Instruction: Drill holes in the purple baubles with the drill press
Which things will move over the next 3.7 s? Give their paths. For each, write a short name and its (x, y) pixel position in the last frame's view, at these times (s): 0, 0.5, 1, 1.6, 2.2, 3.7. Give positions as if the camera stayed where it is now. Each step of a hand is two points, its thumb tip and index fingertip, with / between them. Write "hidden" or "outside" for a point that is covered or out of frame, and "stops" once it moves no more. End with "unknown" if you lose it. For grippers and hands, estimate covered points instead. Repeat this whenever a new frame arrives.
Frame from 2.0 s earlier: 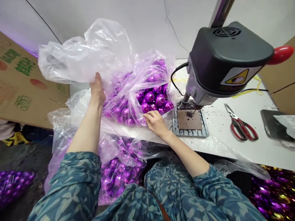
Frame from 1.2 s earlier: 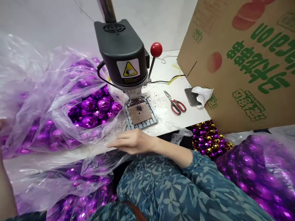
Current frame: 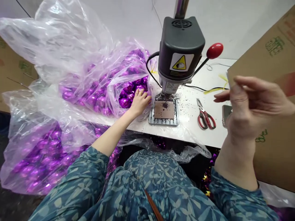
drill press lever with red knob: (215, 51) (215, 51) (215, 49) (215, 50) (214, 51) (203, 103)
purple bauble: (140, 91) (150, 96) (157, 107) (163, 105) (165, 107) (165, 107)
left hand: (148, 101)/(153, 98) (152, 98)/(150, 92) (157, 105)/(153, 101) (165, 109)/(161, 101) (167, 112)/(163, 103) (167, 111)/(163, 103)
right hand: (230, 84)/(230, 77) (252, 21)/(248, 21) (218, 20)/(210, 27) (210, 21)/(202, 30) (213, 19)/(206, 41) (201, 101)/(186, 100)

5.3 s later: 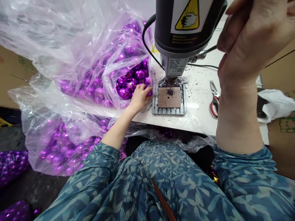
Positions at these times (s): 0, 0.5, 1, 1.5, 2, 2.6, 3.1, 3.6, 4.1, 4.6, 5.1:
drill press lever with red knob: (236, 40) (240, 37) (241, 38) (243, 39) (229, 73) (214, 93) (237, 43) (235, 40) (239, 40) (239, 40) (241, 42)
purple bauble: (148, 91) (158, 93) (165, 94) (169, 95) (170, 95) (170, 95) (175, 136) hidden hidden hidden hidden
purple bauble: hidden hidden hidden hidden hidden hidden (143, 87) (143, 87) (143, 82) (156, 90) (164, 91)
left hand: (154, 95)/(151, 88) (155, 90)/(153, 90) (167, 98)/(160, 90) (172, 102)/(167, 89) (174, 101)/(167, 90) (174, 101)/(168, 90) (173, 138)/(172, 132) (157, 106)/(156, 103) (148, 85)/(144, 79) (151, 81)/(153, 83) (163, 93)/(159, 86)

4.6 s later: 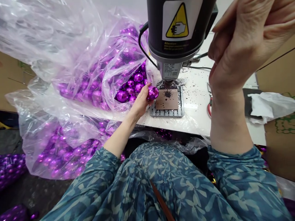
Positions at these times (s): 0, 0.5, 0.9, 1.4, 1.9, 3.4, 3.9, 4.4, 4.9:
drill press lever with red knob: (227, 47) (228, 50) (227, 49) (228, 53) (220, 75) (225, 51) (227, 49) (231, 51) (232, 51)
purple bauble: (153, 93) (161, 94) (165, 94) (168, 96) (168, 97) (169, 136) hidden hidden hidden
purple bauble: hidden hidden hidden hidden hidden (138, 90) (140, 86) (161, 93) (169, 96)
left hand: (149, 83)/(151, 85) (161, 95)/(157, 88) (166, 99)/(161, 91) (171, 103)/(165, 91) (170, 103)/(165, 92) (170, 146)/(173, 141) (142, 90)/(143, 82) (159, 93)/(153, 90) (167, 102)/(163, 92)

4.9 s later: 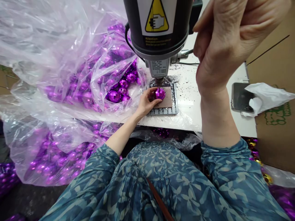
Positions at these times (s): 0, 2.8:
drill press lever with red knob: (213, 43) (208, 36)
left hand: (162, 100)/(156, 90) (122, 84)/(121, 78)

